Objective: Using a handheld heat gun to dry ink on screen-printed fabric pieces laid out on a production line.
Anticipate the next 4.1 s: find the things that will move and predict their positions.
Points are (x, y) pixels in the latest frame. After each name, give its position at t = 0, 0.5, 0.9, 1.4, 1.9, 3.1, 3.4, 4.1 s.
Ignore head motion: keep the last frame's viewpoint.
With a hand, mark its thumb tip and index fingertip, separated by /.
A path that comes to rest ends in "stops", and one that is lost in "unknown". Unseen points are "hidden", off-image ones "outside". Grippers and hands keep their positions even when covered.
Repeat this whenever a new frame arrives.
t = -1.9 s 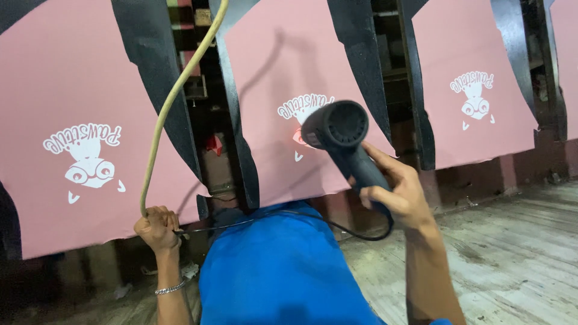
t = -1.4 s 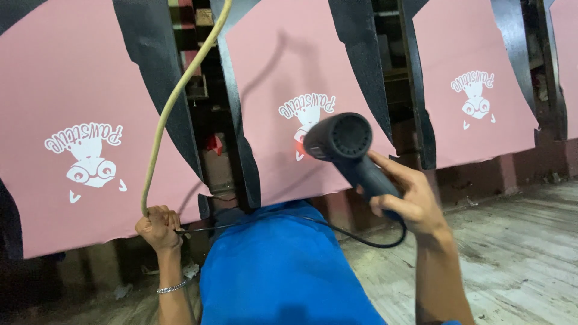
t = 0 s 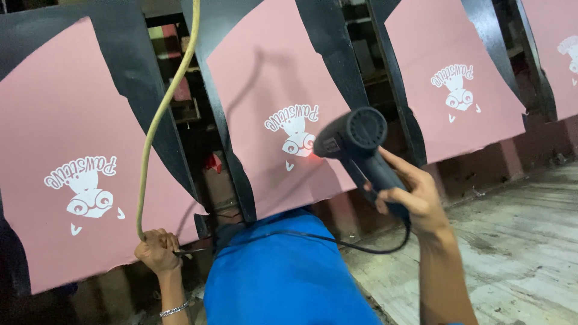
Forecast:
black heat gun: (361, 146) (364, 138) (375, 163) (372, 158) (328, 178) (311, 98) (339, 98) (265, 120)
yellow power cable: (159, 113) (160, 115) (156, 118) (156, 122) (159, 129) (179, 143) (181, 158) (233, 95)
left hand: (148, 233)/(162, 248) (149, 231)/(164, 244) (148, 231)/(163, 247) (144, 231)/(162, 247) (147, 228)/(167, 246) (142, 259)/(152, 265) (86, 303)/outside (54, 272)/(88, 282)
right hand: (381, 194)/(377, 146) (377, 186)/(379, 139) (395, 213)/(393, 164) (388, 209)/(386, 162) (353, 230)/(341, 177) (340, 143)/(331, 97) (359, 138)/(356, 94) (297, 164)/(285, 119)

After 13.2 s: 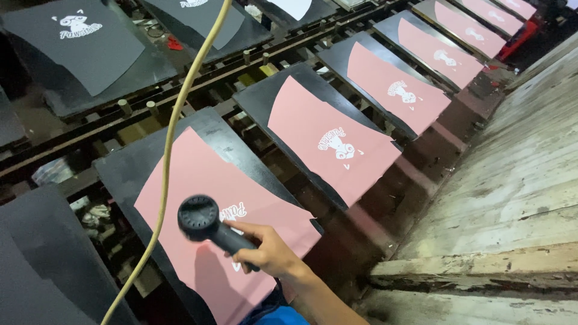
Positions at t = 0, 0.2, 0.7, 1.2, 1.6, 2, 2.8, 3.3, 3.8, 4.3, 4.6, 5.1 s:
black heat gun: (210, 226) (232, 207) (263, 207) (254, 197) (220, 216) (232, 216) (259, 238) (249, 242) (263, 237) (256, 229) (263, 224) (276, 222)
yellow power cable: hidden hidden hidden (199, 215) (196, 221) (199, 218) (203, 215) (194, 221) (185, 229) stops
right hand: (235, 259)/(220, 224) (251, 239)/(244, 211) (288, 239)/(278, 206) (274, 229)/(267, 197) (252, 246)/(234, 215) (261, 247)/(247, 212) (297, 266)/(271, 233) (286, 271)/(263, 238) (298, 265)/(276, 232) (287, 258)/(271, 224) (293, 257)/(275, 221) (308, 253)/(290, 217)

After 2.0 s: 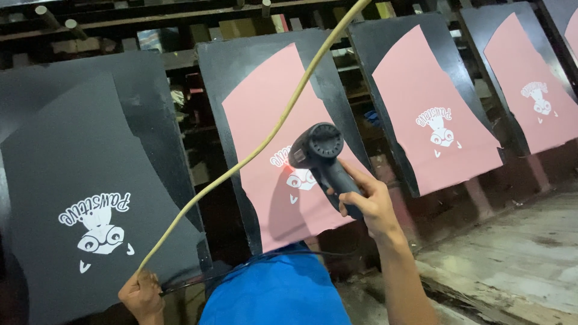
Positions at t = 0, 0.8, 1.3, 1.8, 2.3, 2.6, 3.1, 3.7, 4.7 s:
black heat gun: (322, 155) (339, 189) (327, 188) (342, 189) (339, 178) (349, 176) (362, 180) (368, 189) (333, 211)
yellow power cable: (266, 142) (269, 140) (261, 143) (252, 146) (254, 148) (255, 146) (253, 144) (249, 152) (243, 157)
right hand: (341, 198)/(337, 158) (370, 232)/(352, 189) (356, 231)/(342, 190) (370, 231)/(356, 189) (361, 219)/(353, 180) (369, 222)/(361, 179) (385, 225)/(378, 182) (388, 236)/(385, 191) (363, 254)/(352, 209)

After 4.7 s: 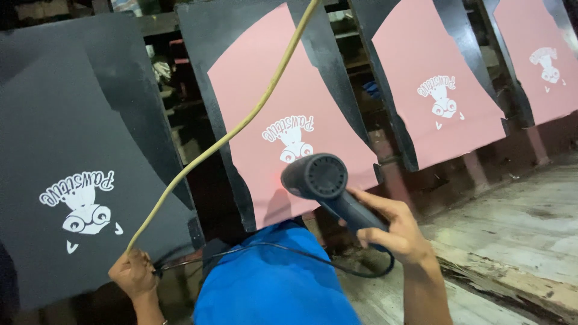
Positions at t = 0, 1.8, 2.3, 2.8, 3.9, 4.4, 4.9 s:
black heat gun: (327, 188) (340, 146) (351, 170) (329, 198) (231, 156) (245, 156) (252, 149)
yellow power cable: (233, 133) hidden hidden hidden (287, 114) (290, 122) (270, 137)
right hand: (358, 233)/(348, 186) (361, 198)/(349, 147) (359, 238)/(348, 196) (347, 242)/(338, 228) (246, 189)/(256, 147) (258, 188)/(267, 149) (276, 178)/(279, 149)

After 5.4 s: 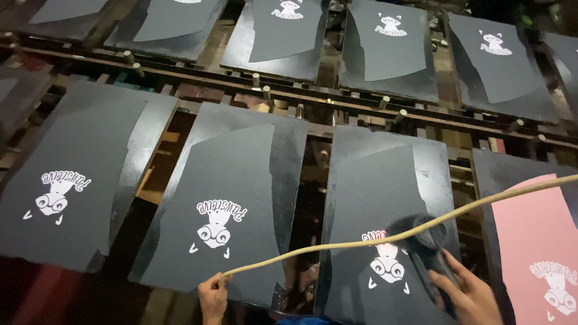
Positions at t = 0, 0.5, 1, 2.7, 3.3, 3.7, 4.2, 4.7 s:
black heat gun: (423, 246) (430, 260) (443, 249) (506, 313) (371, 241) (350, 225) (361, 234) (380, 225)
yellow power cable: (397, 237) (408, 237) (404, 227) (458, 277) (398, 303) outside (374, 278) (381, 268)
left hand: (229, 274)/(221, 291) (217, 276)/(224, 279) (225, 270)/(220, 291) outside/(234, 318) (196, 314)/outside (158, 303)/(140, 313) (167, 284)/(146, 297) (164, 286)/(148, 295)
right hand: (431, 276)/(439, 251) (444, 289)/(446, 264) (448, 275)/(457, 256) outside (388, 294)/(387, 246) (364, 273)/(363, 229) (375, 286)/(379, 238) (381, 269)/(398, 234)

